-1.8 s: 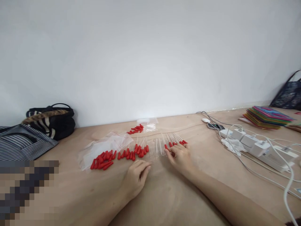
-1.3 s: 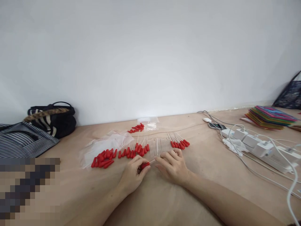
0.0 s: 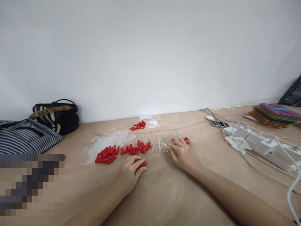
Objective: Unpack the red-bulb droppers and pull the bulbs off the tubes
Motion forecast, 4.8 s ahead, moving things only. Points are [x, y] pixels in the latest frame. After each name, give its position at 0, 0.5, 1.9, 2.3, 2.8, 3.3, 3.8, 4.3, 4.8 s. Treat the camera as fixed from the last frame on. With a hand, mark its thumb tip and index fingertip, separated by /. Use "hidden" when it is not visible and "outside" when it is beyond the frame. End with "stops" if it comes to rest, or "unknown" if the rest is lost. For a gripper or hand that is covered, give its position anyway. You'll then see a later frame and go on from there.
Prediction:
red rubber bulb: hidden hidden [175, 141] [153, 160] [151, 167] [151, 170] [146, 166] [146, 164] [110, 154]
clear dropper tube: hidden hidden [172, 135] [152, 150] [156, 168] [156, 170] [165, 150] [167, 142] hidden
left hand: [144, 165]/[145, 161] [143, 163]/[145, 163] [148, 172]/[153, 168] [152, 160]/[158, 162] [151, 168]/[153, 167] [149, 169]/[151, 172] [143, 166]/[147, 164] [143, 165]/[147, 163] [113, 153]/[112, 153]
right hand: [170, 147]/[168, 149] [165, 139]/[166, 140] [175, 141]/[177, 145] [157, 165]/[158, 166] [157, 167]/[157, 166] [159, 168]/[162, 171] [168, 150]/[167, 153] [168, 138]/[168, 139] [175, 138]/[175, 139]

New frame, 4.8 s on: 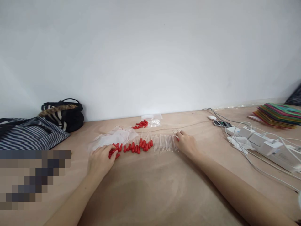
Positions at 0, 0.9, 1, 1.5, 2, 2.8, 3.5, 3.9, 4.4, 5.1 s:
red rubber bulb: hidden [179, 140] [179, 140] [150, 165] [150, 165] [152, 166] [149, 162] [120, 146] [96, 154] [99, 154]
clear dropper tube: hidden [175, 134] [175, 133] [147, 151] [155, 164] [157, 165] [172, 141] hidden hidden hidden
left hand: [116, 150]/[115, 150] [125, 153]/[125, 150] [132, 154]/[132, 153] [150, 158]/[153, 162] [154, 165]/[154, 163] [154, 166]/[151, 170] [149, 162]/[151, 162] [120, 146]/[122, 140] [98, 147]/[96, 153] [150, 169]/[152, 164]
right hand: [176, 137]/[176, 138] [179, 140]/[181, 143] [179, 139]/[180, 143] [150, 170]/[154, 170] [158, 161]/[158, 162] [160, 164]/[164, 167] [174, 137]/[174, 141] [174, 136]/[175, 138] [185, 135]/[185, 138] [182, 142]/[186, 145]

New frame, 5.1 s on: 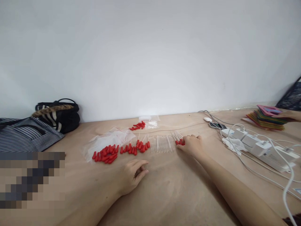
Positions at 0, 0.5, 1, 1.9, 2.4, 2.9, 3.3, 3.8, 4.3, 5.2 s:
red rubber bulb: [178, 143] [158, 148] [144, 162] [148, 168] [140, 162] [138, 159] [112, 150] hidden hidden hidden
clear dropper tube: [174, 136] [154, 141] [150, 158] [152, 168] [165, 146] [166, 142] hidden hidden hidden hidden
red rubber bulb: hidden [177, 143] [177, 143] [177, 143] hidden hidden hidden [178, 143] [169, 149] [145, 165]
clear dropper tube: hidden [173, 136] [173, 136] [173, 136] hidden hidden hidden [174, 137] [175, 136] [151, 162]
left hand: [146, 171]/[149, 166] [149, 161]/[151, 154] [146, 163]/[149, 162] [149, 169]/[145, 174] [141, 163]/[143, 163] [138, 160]/[141, 158] [114, 150]/[113, 150] [122, 153]/[121, 152] [144, 169]/[146, 167] [148, 166]/[149, 165]
right hand: [179, 144]/[183, 146] [160, 150]/[164, 158] [154, 163]/[151, 161] [154, 168]/[157, 169] [166, 146]/[164, 146] [169, 142]/[169, 142] [169, 141]/[170, 140] [179, 139]/[182, 142] [178, 140]/[180, 145] [154, 163]/[151, 162]

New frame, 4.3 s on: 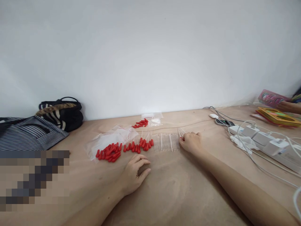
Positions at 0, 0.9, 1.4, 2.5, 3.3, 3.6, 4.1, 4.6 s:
red rubber bulb: [173, 147] [149, 165] [153, 166] [142, 157] hidden hidden hidden hidden
clear dropper tube: [179, 134] [155, 161] [158, 164] [179, 140] hidden hidden hidden hidden
red rubber bulb: hidden [186, 142] [186, 142] hidden [186, 142] [185, 140] [169, 146] [146, 164]
clear dropper tube: hidden [181, 134] [181, 134] hidden [181, 135] [181, 133] [167, 138] [153, 158]
left hand: [147, 167]/[150, 165] [152, 165]/[153, 164] [150, 165]/[150, 172] [142, 157]/[143, 155] [135, 155]/[138, 155] [147, 164]/[149, 166] [149, 160]/[153, 162] [152, 162]/[152, 165]
right hand: [182, 138]/[184, 142] [158, 162]/[155, 161] [160, 163]/[165, 166] [180, 135]/[180, 138] [187, 139]/[190, 142] [184, 141]/[187, 145] [171, 145]/[173, 153] [156, 163]/[156, 159]

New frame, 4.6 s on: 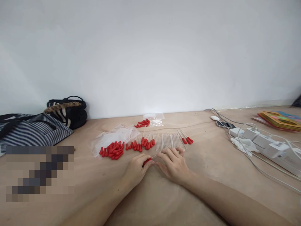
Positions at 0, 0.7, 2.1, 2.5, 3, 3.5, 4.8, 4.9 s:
red rubber bulb: [147, 161] [144, 158] [101, 149] hidden hidden hidden hidden hidden
clear dropper tube: [154, 156] [165, 158] hidden hidden hidden hidden hidden hidden
red rubber bulb: [184, 141] [184, 141] [184, 141] [184, 141] [173, 146] [159, 151] [152, 163] [152, 163]
clear dropper tube: [180, 134] [180, 134] [180, 134] [180, 134] [181, 135] [154, 141] [157, 162] [158, 162]
left hand: [153, 161]/[153, 163] [146, 160]/[148, 159] [104, 144]/[104, 146] [128, 149]/[129, 148] [152, 172]/[154, 171] [153, 155]/[157, 157] [150, 161]/[150, 168] [150, 161]/[150, 167]
right hand: [157, 161]/[157, 158] [168, 159]/[168, 162] [188, 135]/[187, 136] [189, 138]/[190, 140] [183, 139]/[186, 144] [161, 150]/[163, 158] [159, 160]/[161, 161] [160, 160]/[161, 161]

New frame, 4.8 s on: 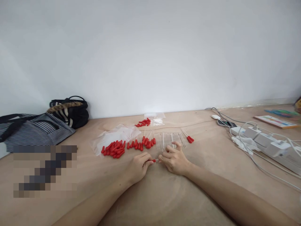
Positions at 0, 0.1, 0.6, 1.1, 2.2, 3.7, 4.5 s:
red rubber bulb: [153, 161] [153, 162] [125, 143] hidden hidden hidden hidden
clear dropper tube: [158, 160] [158, 160] [180, 138] hidden hidden hidden hidden
red rubber bulb: [189, 139] [189, 139] hidden hidden hidden [151, 163] [139, 153]
clear dropper tube: [184, 133] [184, 133] hidden hidden [183, 132] [158, 162] [169, 149]
left hand: [151, 160]/[151, 166] [151, 160]/[151, 166] [127, 144]/[128, 141] [135, 148]/[134, 148] [150, 165]/[152, 164] [151, 163]/[152, 165] [138, 154]/[141, 154]
right hand: [160, 158]/[161, 160] [161, 158]/[162, 160] [182, 136]/[178, 135] [183, 139]/[181, 139] [187, 138]/[187, 141] [162, 160]/[165, 163] [169, 148]/[169, 151]

